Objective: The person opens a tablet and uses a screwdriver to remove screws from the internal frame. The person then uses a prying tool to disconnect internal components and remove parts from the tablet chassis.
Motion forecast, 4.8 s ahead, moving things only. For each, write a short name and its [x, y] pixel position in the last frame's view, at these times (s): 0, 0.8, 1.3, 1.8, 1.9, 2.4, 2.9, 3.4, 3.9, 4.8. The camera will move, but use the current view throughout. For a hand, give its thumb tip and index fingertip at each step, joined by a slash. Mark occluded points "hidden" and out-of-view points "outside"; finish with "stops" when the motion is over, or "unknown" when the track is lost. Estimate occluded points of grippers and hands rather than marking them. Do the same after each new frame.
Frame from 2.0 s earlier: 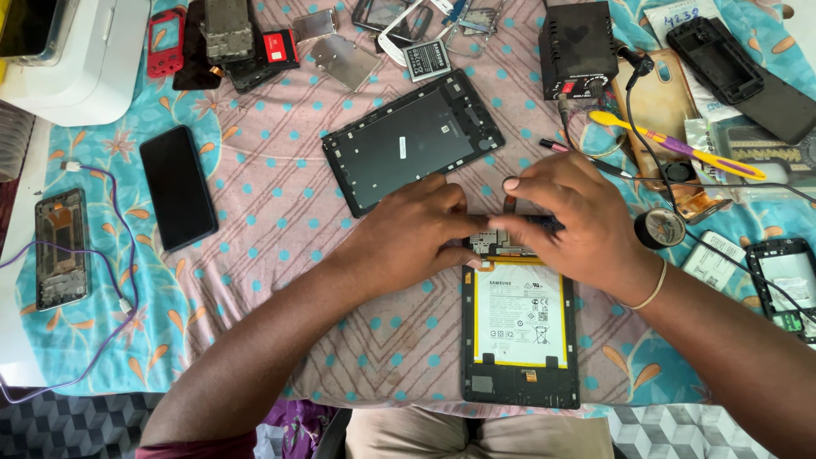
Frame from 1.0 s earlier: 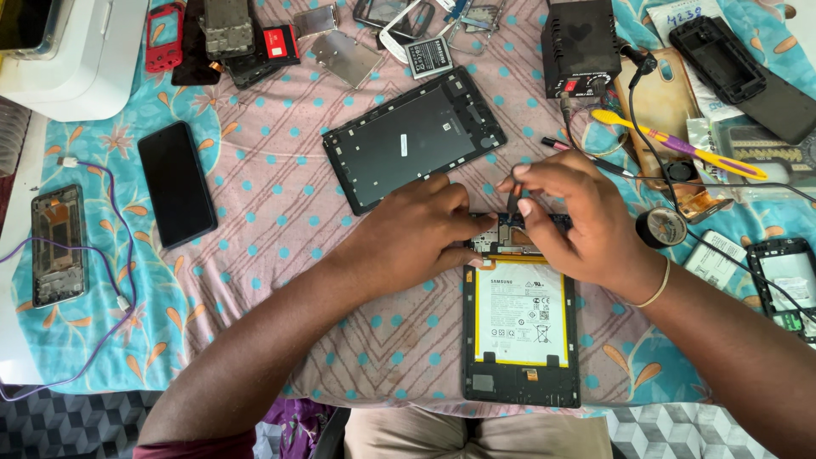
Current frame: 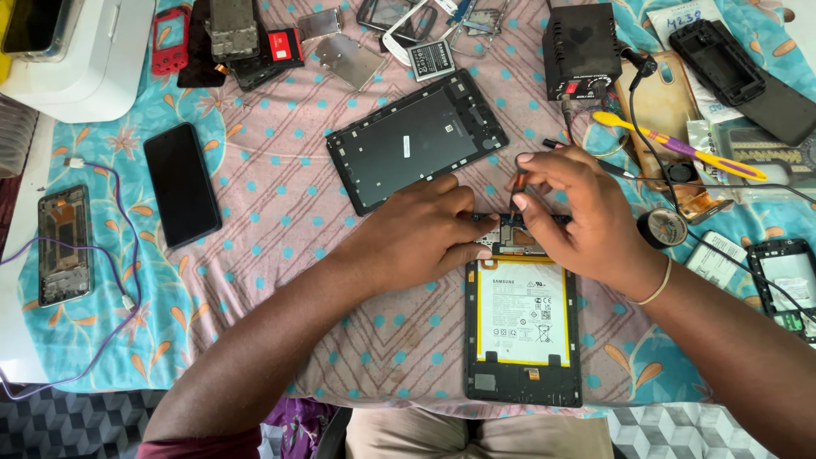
black and orange screwdriver: [518, 187] [516, 191] [524, 186] [548, 181] [541, 185] [520, 222] [511, 225] [520, 189] [430, 144] [538, 232]
left hand: [482, 262]/[492, 229] [476, 254]/[492, 228] [478, 251]/[493, 226] [475, 250]/[491, 226] [477, 250]/[492, 224] [477, 251]/[488, 228] [474, 257]/[465, 250] [472, 257]/[483, 228] [466, 263]/[478, 228] [492, 274]/[493, 228]
right hand: [516, 201]/[523, 156] [518, 213]/[528, 168] [520, 199]/[541, 156] [544, 191]/[546, 147] [546, 205]/[553, 141] [524, 235]/[524, 223] [523, 245]/[524, 214] [509, 201]/[512, 175] [434, 153]/[443, 142] [529, 242]/[515, 227]

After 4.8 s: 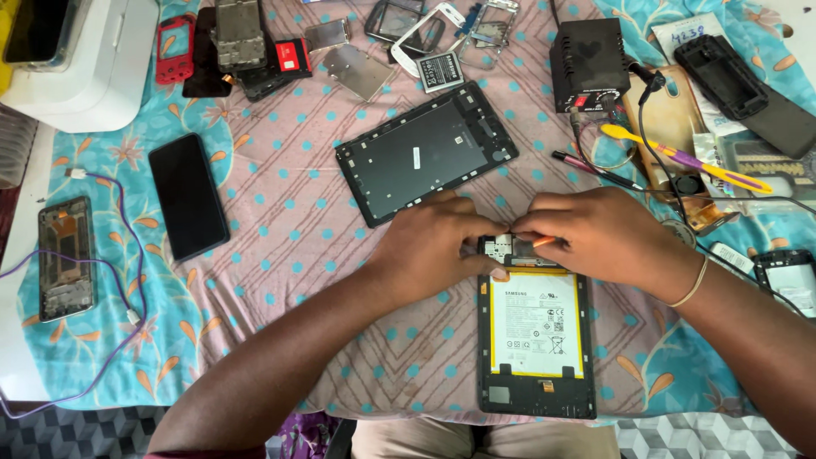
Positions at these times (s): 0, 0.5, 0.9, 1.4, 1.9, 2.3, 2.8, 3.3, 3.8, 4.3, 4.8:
black and orange screwdriver: [544, 241] [520, 260] [519, 260] [538, 192] [559, 195] [551, 197] [548, 197] [546, 198] [545, 197] [539, 201] [524, 205]
left hand: [500, 283]/[500, 237] [497, 281]/[496, 233] [499, 284]/[493, 237] [500, 282]/[499, 238] [494, 282]/[496, 239] [494, 283]/[496, 239] [494, 283]/[496, 239] [493, 282]/[495, 237] [492, 283]/[496, 238] [490, 281]/[497, 237] [485, 273]/[491, 239]
right hand: [536, 251]/[522, 235] [527, 268]/[524, 236] [529, 267]/[526, 238] [537, 206]/[530, 197] [562, 202]/[577, 182] [555, 209]/[576, 192] [552, 211]/[569, 190] [552, 210]/[572, 193] [549, 209]/[568, 194] [526, 228]/[565, 180] [510, 233]/[533, 187]

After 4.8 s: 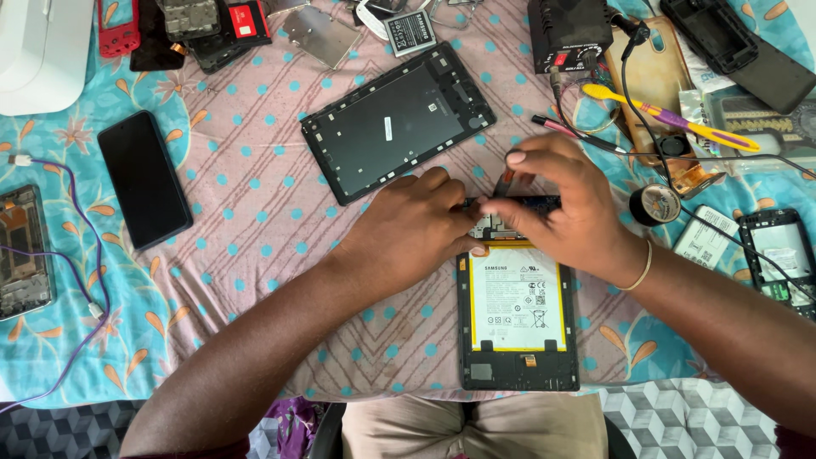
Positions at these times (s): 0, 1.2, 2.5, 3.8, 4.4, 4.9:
black and orange screwdriver: [505, 180] [510, 166] [515, 165] [502, 227] hidden hidden
left hand: [468, 252]/[473, 217] [474, 263]/[475, 216] [474, 263]/[476, 214] [479, 262]/[463, 207] [480, 234]/[461, 175] [475, 218]/[460, 152]
right hand: [492, 210]/[514, 160] [493, 191]/[520, 130] [509, 194]/[534, 139] [522, 236]/[503, 214] unknown

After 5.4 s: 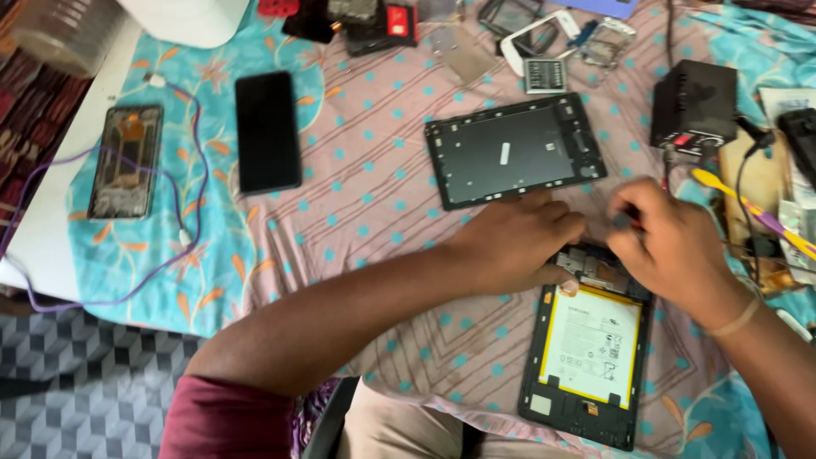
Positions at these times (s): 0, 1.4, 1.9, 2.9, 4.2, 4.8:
black and orange screwdriver: [630, 223] hidden [787, 293] [698, 266] [695, 250] [656, 262]
opened tablet with yellow-edged battery: [589, 347] [589, 347] [589, 347] [596, 352] [599, 363] [603, 367]
left hand: [568, 289]/[568, 239] [635, 310]/[629, 258] [635, 311]/[632, 261] [593, 317]/[585, 247] [577, 335]/[622, 240] [582, 333]/[621, 243]
right hand: [613, 227]/[621, 207] outside [744, 283]/[689, 267] [665, 275]/[693, 233] [668, 274]/[736, 225] [629, 286]/[684, 240]

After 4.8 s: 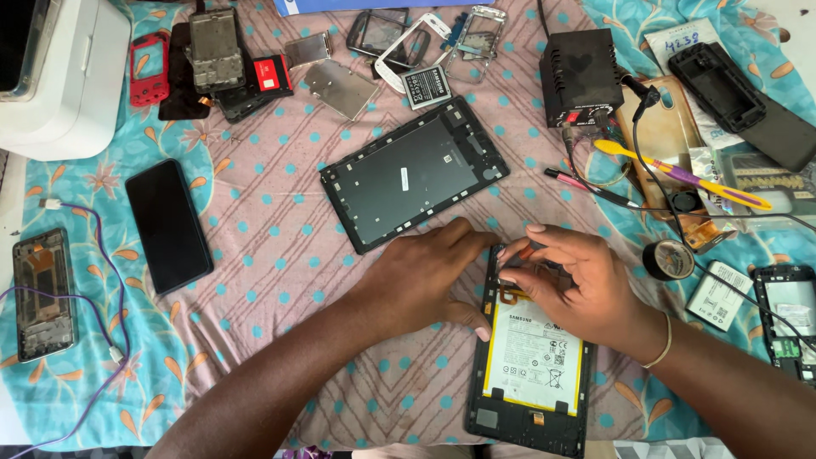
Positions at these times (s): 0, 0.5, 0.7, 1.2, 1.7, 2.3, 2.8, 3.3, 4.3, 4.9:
black and orange screwdriver: [523, 252] [522, 255] [520, 259] [516, 264] [511, 258] [504, 261] [507, 257] [511, 258] [506, 260] [504, 269]
left hand: [483, 340]/[493, 240] [483, 342]/[494, 241] [488, 331]/[495, 245] [498, 279]/[513, 266] [501, 285]/[502, 265] [504, 289]/[504, 269] [505, 284]/[497, 265] [502, 283]/[502, 264] [500, 281]/[508, 266] [501, 285]/[482, 272]
right hand: [512, 280]/[534, 228] [517, 280]/[535, 233] [514, 284]/[521, 239] [507, 282]/[517, 243] [505, 277]/[516, 241] [501, 281]/[504, 244] [509, 281]/[515, 242] [517, 274]/[511, 242] [508, 274]/[513, 242] [505, 288]/[506, 253]

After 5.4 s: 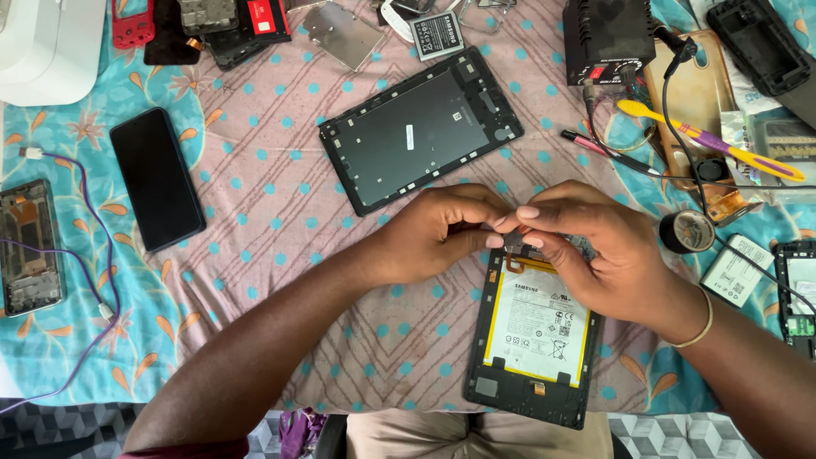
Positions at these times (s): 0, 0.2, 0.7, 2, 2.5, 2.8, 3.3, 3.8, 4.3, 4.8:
black and orange screwdriver: [518, 235] [517, 236] [522, 231] [584, 180] [590, 260] [583, 267] [580, 254] [598, 235] [604, 207] [622, 191]
left hand: [500, 243]/[516, 230] [499, 245]/[503, 236] [500, 250]/[511, 240] [492, 258]/[508, 192] [498, 291]/[497, 201] [497, 290]/[498, 201] [497, 289]/[507, 207] [495, 289]/[514, 210] [493, 288]/[511, 214] [494, 289]/[519, 210]
right hand: [527, 241]/[527, 212] [519, 258]/[529, 217] [525, 245]/[529, 210] [584, 202]/[624, 155] [572, 278]/[568, 245] [569, 281]/[575, 260] [559, 275]/[573, 248] [563, 263]/[592, 254] [581, 223]/[594, 220] [611, 195]/[598, 189]

